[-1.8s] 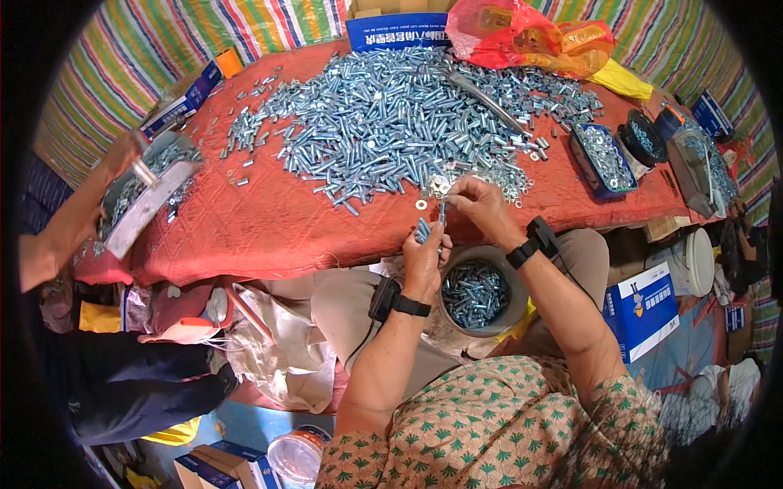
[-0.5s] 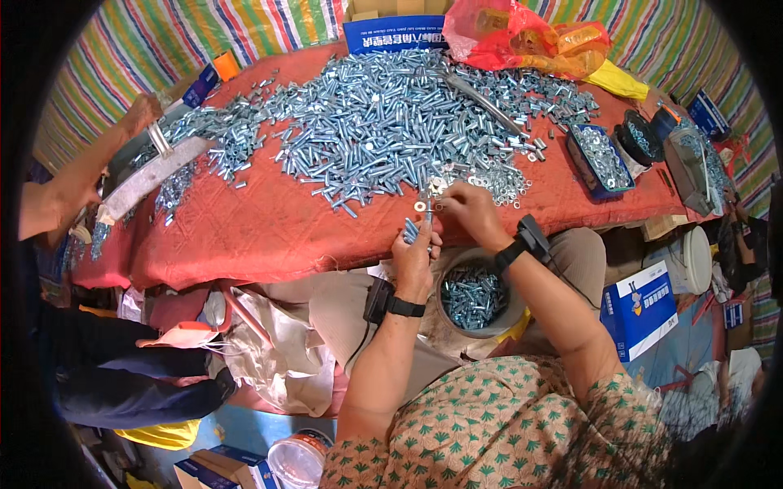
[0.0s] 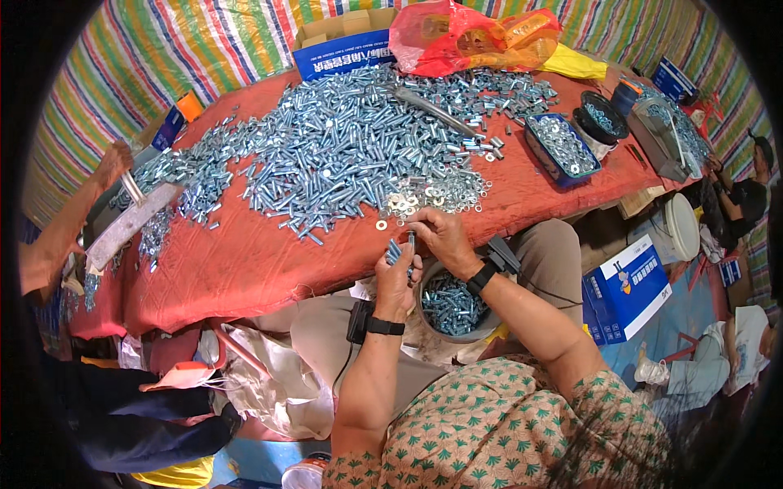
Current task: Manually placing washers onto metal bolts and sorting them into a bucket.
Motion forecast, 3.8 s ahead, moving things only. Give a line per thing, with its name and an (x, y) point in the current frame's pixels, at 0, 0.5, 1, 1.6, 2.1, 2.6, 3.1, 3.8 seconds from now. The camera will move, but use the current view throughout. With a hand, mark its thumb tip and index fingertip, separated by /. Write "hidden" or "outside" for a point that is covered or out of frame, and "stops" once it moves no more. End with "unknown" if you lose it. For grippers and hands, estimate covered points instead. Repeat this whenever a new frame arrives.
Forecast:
handful of metal bolts: (393, 252) (398, 250) (410, 249) (412, 251) (418, 253) (426, 254) stops
metal bolt with sleeve: (411, 241) (417, 234) (430, 235) (429, 246) (439, 248) (449, 250) stops
left hand: (409, 243)/(411, 247) (414, 240)/(415, 244) (425, 242)/(425, 247) (428, 245)/(429, 248) (439, 251)/(438, 250) (444, 253)/(444, 255) stops
right hand: (414, 224)/(413, 222) (471, 185)/(469, 178) (473, 178)/(469, 177) (438, 230)/(439, 226) (447, 239)/(433, 210) (459, 240)/(443, 213) (451, 239)/(444, 204) (456, 242)/(454, 204)

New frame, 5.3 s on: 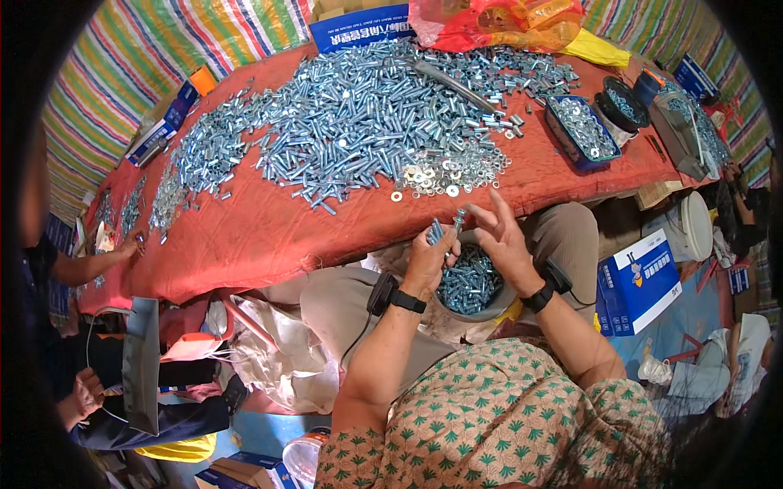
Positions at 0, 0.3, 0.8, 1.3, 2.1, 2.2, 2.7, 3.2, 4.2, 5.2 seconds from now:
handful of metal bolts: (436, 232) (445, 242) (428, 228) (406, 227) (412, 227) (415, 225) (420, 227) (421, 230) stops
metal bolt with sleeve: hidden hidden (436, 219) (417, 209) (428, 207) (432, 206) (442, 208) (446, 215) (432, 214) (432, 217)
left hand: (452, 229)/(452, 233) (460, 238)/(459, 241) (444, 227)/(445, 221) (421, 215)/(425, 216) (429, 216)/(435, 217) (429, 215)/(436, 216) (439, 220)/(443, 221) (439, 221)/(444, 227) (432, 218)/(434, 222) (431, 220)/(432, 223)
right hand: (478, 236)/(488, 194) (485, 242)/(497, 198) (441, 171)/(431, 149) (436, 166)/(424, 139) (442, 148)/(424, 132) (443, 147)/(426, 129) (447, 197)/(439, 170) (452, 220)/(439, 187) (453, 208)/(448, 189) (441, 205)/(436, 194)

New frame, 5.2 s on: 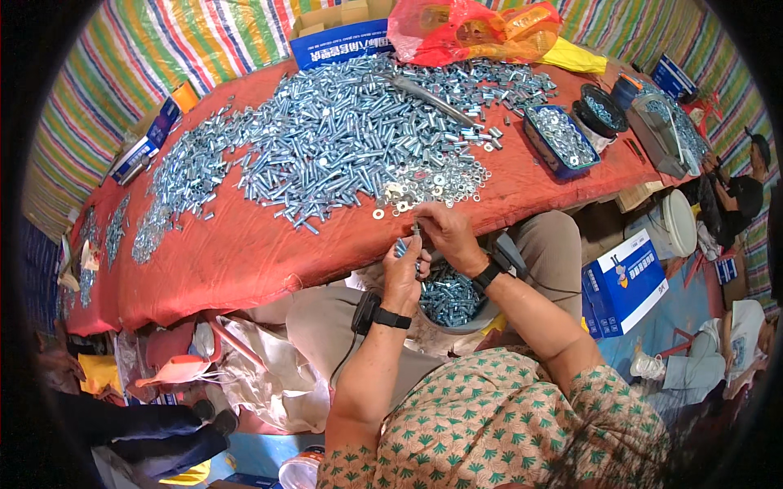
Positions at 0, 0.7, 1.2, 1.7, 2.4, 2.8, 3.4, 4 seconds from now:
handful of metal bolts: (400, 248) (399, 246) (412, 247) (419, 246) (426, 252) (430, 258) (434, 284) (434, 290)
metal bolt with sleeve: (416, 232) (417, 228) (434, 234) (443, 233) (449, 244) (458, 248) (465, 277) (464, 281)
left hand: (415, 236)/(416, 238) (418, 234)/(418, 238) (432, 241)/(430, 243) (438, 242)/(438, 246) (445, 248)/(443, 252) (454, 256)/(452, 257) (458, 284)/(455, 288) (456, 286)/(454, 287)
right hand: (424, 221)/(419, 210) (470, 199)/(463, 185) (478, 156)/(476, 151) (463, 201)/(454, 170) (459, 234)/(456, 228) (473, 245)/(462, 230) (478, 276)/(464, 244) (470, 280)/(469, 225)

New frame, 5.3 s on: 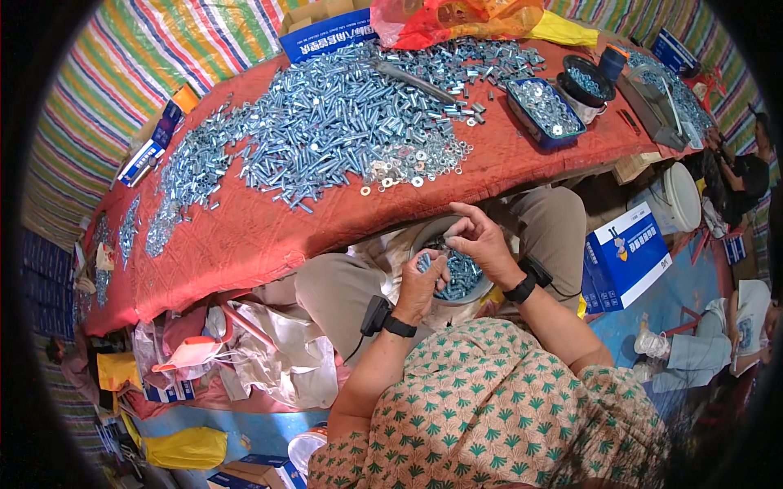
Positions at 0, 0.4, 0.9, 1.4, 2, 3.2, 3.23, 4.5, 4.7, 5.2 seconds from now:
handful of metal bolts: (423, 263) (413, 258) (423, 258) (419, 258) (419, 246) (420, 254) (421, 255) (384, 233) (389, 229) (386, 218)
metal bolt with sleeve: (443, 248) (430, 240) hidden hidden hidden hidden hidden hidden hidden hidden
metal bolt with sleeve: hidden hidden hidden hidden hidden (436, 238) (436, 240) (393, 215) (399, 210) (398, 202)
left hand: (443, 256)/(442, 257) (428, 249)/(428, 251) (437, 252)/(436, 253) (433, 254)/(434, 253) (433, 246)/(435, 241) (432, 254)/(430, 258) (433, 255)/(430, 260) (395, 223)/(402, 224) (400, 218)/(406, 221) (398, 208)/(402, 208)
right hand: (449, 242)/(451, 206) (454, 256)/(459, 219) (466, 215)/(468, 185) (421, 141)/(417, 124) (444, 174)/(431, 167) (444, 236)/(434, 223) (443, 237)/(433, 223) (396, 181)/(390, 170) (399, 196)/(393, 181) (404, 187)/(396, 178)

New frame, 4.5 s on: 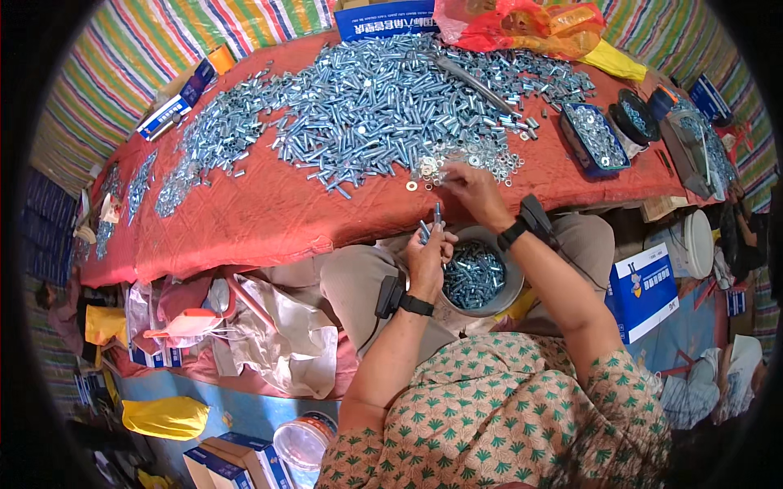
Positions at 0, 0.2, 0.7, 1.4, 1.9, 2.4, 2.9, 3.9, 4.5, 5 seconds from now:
handful of metal bolts: (425, 232) (431, 228) (430, 217) (421, 226) (430, 230) (431, 228) (441, 230) (447, 235) (456, 242) (460, 245)
metal bolt with sleeve: (437, 215) (444, 211) (444, 202) (431, 207) (443, 214) (447, 212) (460, 215) (465, 225) (477, 237) (481, 239)
left hand: (438, 223)/(444, 226) (444, 220)/(449, 224) (444, 209)/(447, 209) (434, 216)/(435, 216) (443, 221)/(445, 224) (446, 221)/(449, 220) (457, 226)/(460, 222) (463, 231)/(465, 232) (474, 243)/(475, 240) (477, 245)/(478, 245)
right hand: (447, 181)/(442, 168) (448, 196)/(445, 180) (457, 188)/(452, 178) (435, 188)/(424, 183) (451, 204)/(446, 193) (506, 175)/(500, 162) (518, 159)/(514, 148) (474, 213)/(473, 210) (486, 230)/(477, 204) (484, 226)/(481, 194)

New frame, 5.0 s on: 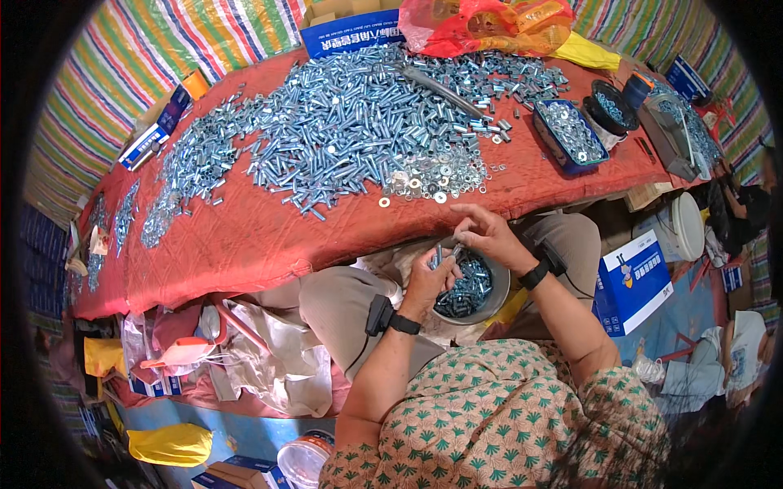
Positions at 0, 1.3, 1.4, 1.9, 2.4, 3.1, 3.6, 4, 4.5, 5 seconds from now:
handful of metal bolts: (437, 258) (423, 260) (426, 259) (429, 267) (439, 268) (445, 267) (458, 269) (465, 269) (455, 264) (444, 248)
metal bolt with sleeve: (456, 251) (440, 244) (443, 244) hidden hidden hidden hidden hidden hidden hidden
left hand: (453, 256)/(455, 256) (438, 254)/(440, 255) (441, 254)/(443, 254) (442, 264)/(444, 260) (450, 265)/(454, 262) (459, 266)/(463, 264) (473, 269)/(478, 266) (477, 268)/(482, 267) (470, 261)/(471, 257) (460, 243)/(462, 241)
right hand: (457, 238)/(452, 205) (466, 258)/(475, 223) (468, 250)/(480, 216) (499, 178)/(495, 167) (446, 145)/(441, 124) (460, 151)/(466, 139) (494, 138)/(480, 144) (455, 156)/(466, 138) (453, 154)/(461, 132) (494, 165)/(487, 162)

